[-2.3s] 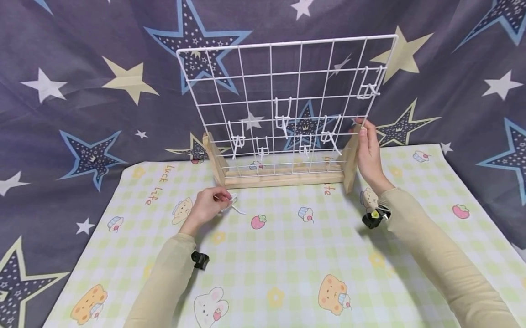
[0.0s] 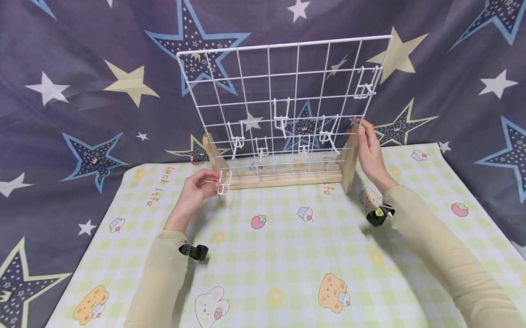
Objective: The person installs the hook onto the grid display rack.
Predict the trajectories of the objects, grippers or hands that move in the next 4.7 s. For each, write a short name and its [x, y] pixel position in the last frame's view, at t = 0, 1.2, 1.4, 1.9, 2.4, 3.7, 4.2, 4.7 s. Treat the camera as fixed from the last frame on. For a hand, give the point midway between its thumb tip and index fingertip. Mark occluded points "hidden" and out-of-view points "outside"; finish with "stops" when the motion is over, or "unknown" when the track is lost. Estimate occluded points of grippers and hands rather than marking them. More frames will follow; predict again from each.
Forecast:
white wire hook: [224, 183] [218, 166] [217, 161] [215, 151] [214, 139] [203, 106] [202, 97] [202, 93]
left hand: [214, 181] [206, 162] [206, 157] [203, 148] [201, 136] [189, 102] [188, 93] [189, 90]

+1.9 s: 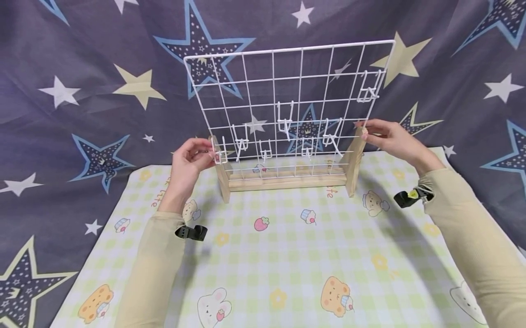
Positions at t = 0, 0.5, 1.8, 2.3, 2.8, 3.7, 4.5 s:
white wire hook: [219, 153] [218, 141] [209, 109] [207, 100] [208, 96] [211, 100] [211, 100]
left hand: [208, 150] [206, 138] [195, 105] [194, 96] [195, 93] [196, 120] [196, 155]

